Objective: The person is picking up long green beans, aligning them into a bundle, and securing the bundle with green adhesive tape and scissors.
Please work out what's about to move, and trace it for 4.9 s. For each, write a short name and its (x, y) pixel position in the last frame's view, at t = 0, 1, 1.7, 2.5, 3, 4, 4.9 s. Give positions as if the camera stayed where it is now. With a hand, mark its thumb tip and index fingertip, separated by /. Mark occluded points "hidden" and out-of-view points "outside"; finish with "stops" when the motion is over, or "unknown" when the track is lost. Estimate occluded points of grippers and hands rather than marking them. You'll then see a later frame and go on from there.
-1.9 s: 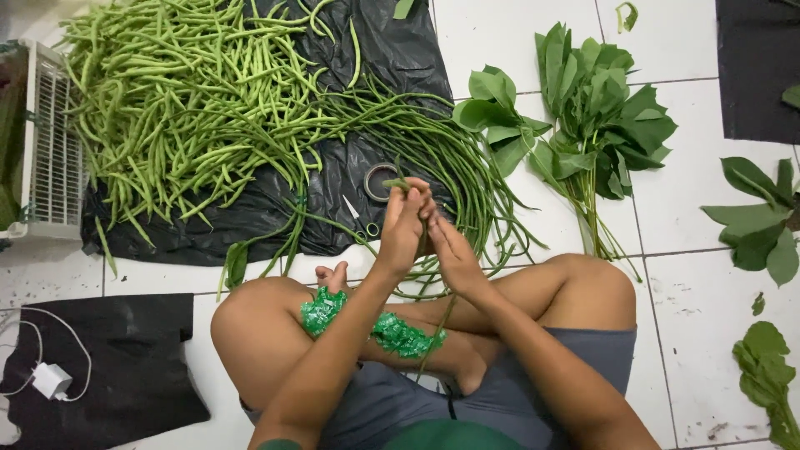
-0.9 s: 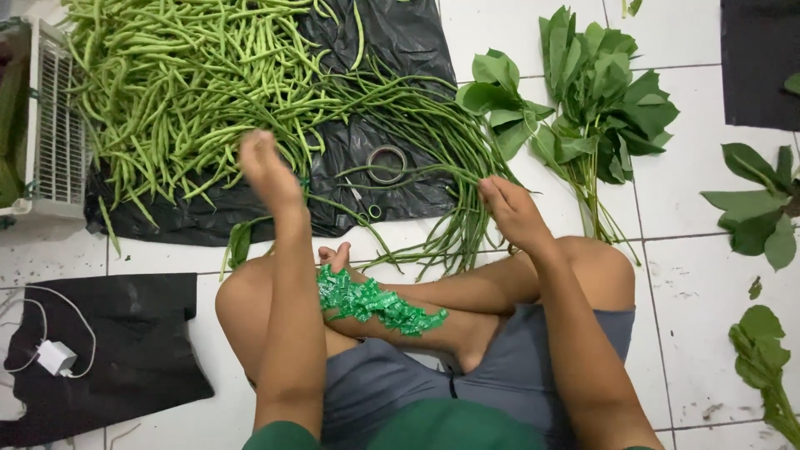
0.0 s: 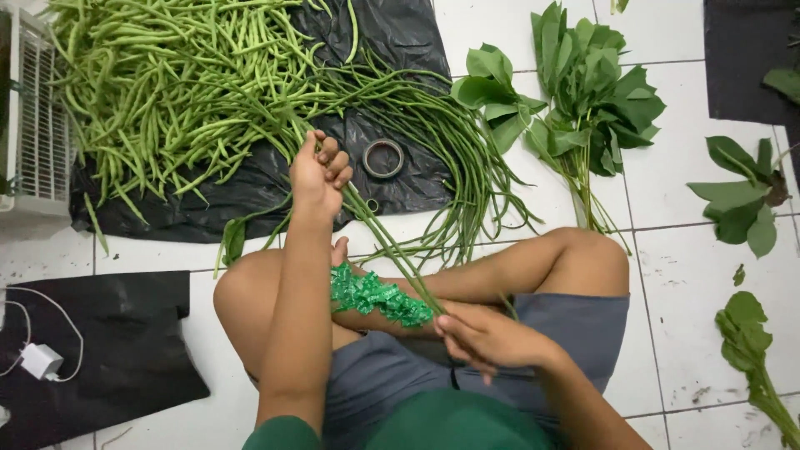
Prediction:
bundle of long green beans: (375, 228) (436, 185) (394, 209) (397, 215) (356, 217) (450, 241) (435, 254)
left hand: (308, 133)/(317, 137) (433, 174)/(439, 204) (391, 162)/(416, 125) (409, 165)/(430, 162) (297, 137)/(320, 147) (354, 147)/(370, 147) (407, 151)/(396, 179)
right hand: (443, 318)/(445, 342) (448, 137)/(431, 127) (408, 181)/(403, 180) (401, 190)/(395, 200) (353, 241)/(349, 247) (590, 351)/(603, 397) (449, 186)/(462, 166)

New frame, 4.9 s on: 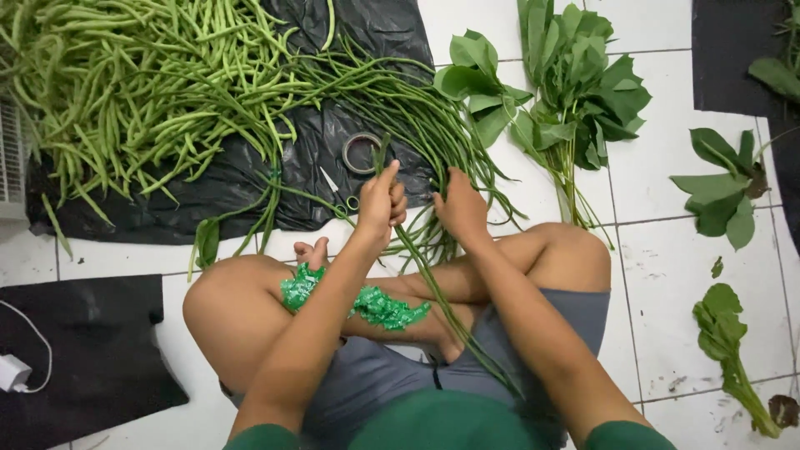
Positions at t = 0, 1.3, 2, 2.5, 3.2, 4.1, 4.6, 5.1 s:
left hand: (395, 162)/(383, 192) (423, 172)/(427, 189) (381, 155)/(405, 171) (403, 161)/(428, 155) (384, 152)/(388, 138) (407, 160)/(408, 156) (415, 164)/(412, 152) (396, 155)/(401, 145)
right hand: (439, 193)/(453, 172) (453, 188)/(429, 188) (448, 179)/(423, 182) (406, 193)/(400, 193) (428, 182)/(419, 190) (413, 192)/(416, 205) (414, 192)/(416, 207) (436, 180)/(427, 174)

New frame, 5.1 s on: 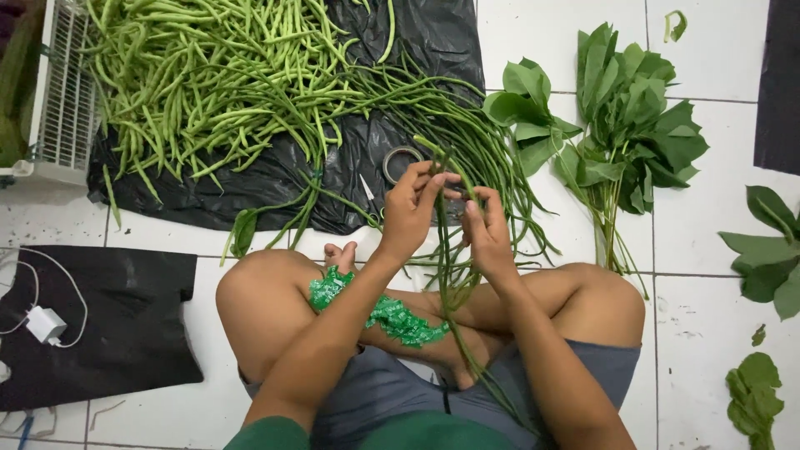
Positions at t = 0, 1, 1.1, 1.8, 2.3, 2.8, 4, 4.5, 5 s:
bundle of long green beans: (446, 281) (448, 277) (448, 278) (449, 254) (451, 294) (418, 293) (437, 298) (437, 298) (454, 284)
left hand: (439, 175)/(445, 165) (425, 171)/(431, 159) (426, 170)/(429, 161) (373, 150)/(388, 143) (359, 148)/(369, 146) (378, 157)/(388, 153) (397, 161)/(367, 126) (379, 161)/(379, 151) (404, 173)/(388, 171)
right hand: (474, 203)/(466, 195) (468, 206)/(450, 226) (463, 209)/(445, 228) (474, 252)/(466, 253) (526, 384)/(489, 321) (416, 276)/(435, 231) (448, 330)/(456, 356) (440, 324)/(429, 313) (444, 290)/(456, 321)

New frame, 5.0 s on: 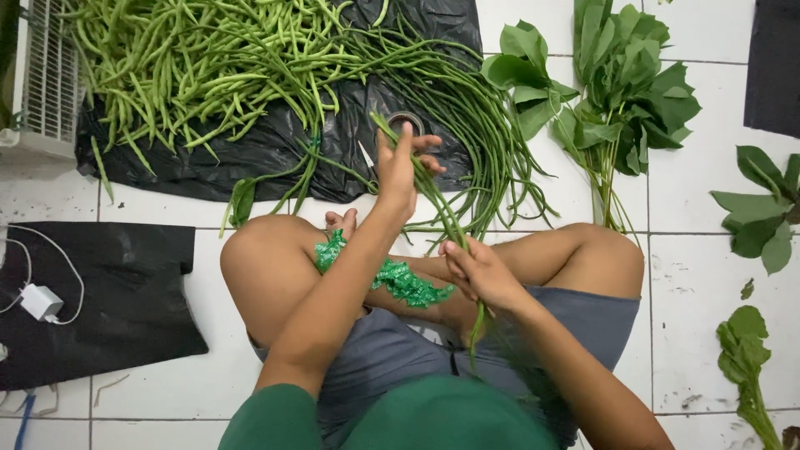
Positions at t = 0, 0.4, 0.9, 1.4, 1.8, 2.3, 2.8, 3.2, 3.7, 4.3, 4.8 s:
bundle of long green beans: (454, 234) (456, 240) (475, 260) (460, 268) (454, 263) (453, 256) (459, 248) (455, 248) (455, 241) (451, 248) (436, 238)
left hand: (401, 126)/(384, 130) (376, 113)/(391, 137) (426, 133)/(423, 169) (437, 135)/(427, 164) (445, 138)/(437, 165) (463, 154)/(466, 149) (443, 133)/(454, 157) (447, 140)/(451, 162) (399, 112)/(408, 141) (387, 112)/(394, 144) (393, 111)/(393, 149)
right hand: (445, 237)/(458, 267) (466, 265)/(460, 264) (518, 313)/(513, 307) (472, 197)/(473, 180) (482, 164)/(482, 159) (511, 156)/(505, 156) (452, 192)/(445, 204) (444, 186)/(441, 203) (460, 206)/(459, 220) (468, 290)/(486, 285) (411, 237)/(422, 249)

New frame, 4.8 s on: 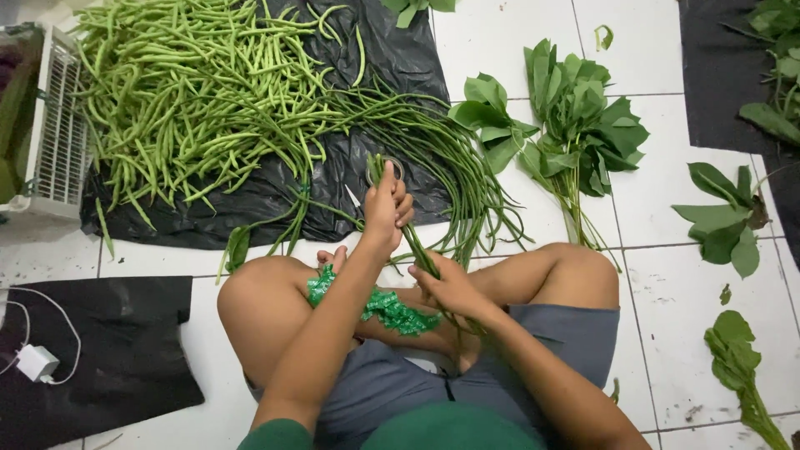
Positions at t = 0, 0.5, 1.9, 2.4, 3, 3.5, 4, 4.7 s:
bundle of long green beans: (431, 269) (437, 280) (439, 294) (440, 296) (444, 293) (442, 284) (442, 292) (439, 283)
left hand: (385, 163)/(387, 193) (401, 163)/(398, 196) (416, 181)/(404, 203) (422, 177)/(424, 196) (428, 178)/(425, 190) (392, 162)/(391, 181) (419, 172)/(421, 185) (433, 183)/(425, 202)
right hand: (409, 271)/(419, 282) (433, 299)/(440, 319) (477, 198)/(482, 207) (492, 191)/(477, 180) (458, 207)/(456, 218) (503, 237)/(498, 217) (470, 239)/(471, 222) (433, 207)/(431, 190)

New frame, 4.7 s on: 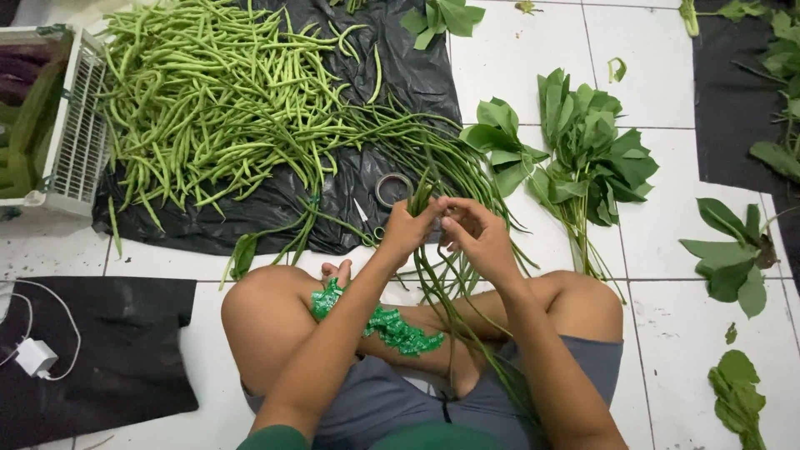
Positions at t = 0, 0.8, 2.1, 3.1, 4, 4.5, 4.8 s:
bundle of long green beans: (448, 297) (445, 289) (436, 281) (465, 266) (456, 291) (444, 300) (444, 290)
left hand: (446, 197)/(436, 215) (421, 177)/(406, 198) (391, 168)/(391, 184) (450, 195)/(453, 220) (391, 176)/(399, 189) (409, 180)/(415, 200) (424, 185)/(425, 206)
right hand: (444, 221)/(443, 204) (435, 234)/(431, 222) (435, 299)/(451, 256) (440, 243)/(457, 273) (468, 322)/(474, 335) (435, 283)/(452, 245) (418, 245)/(414, 246)

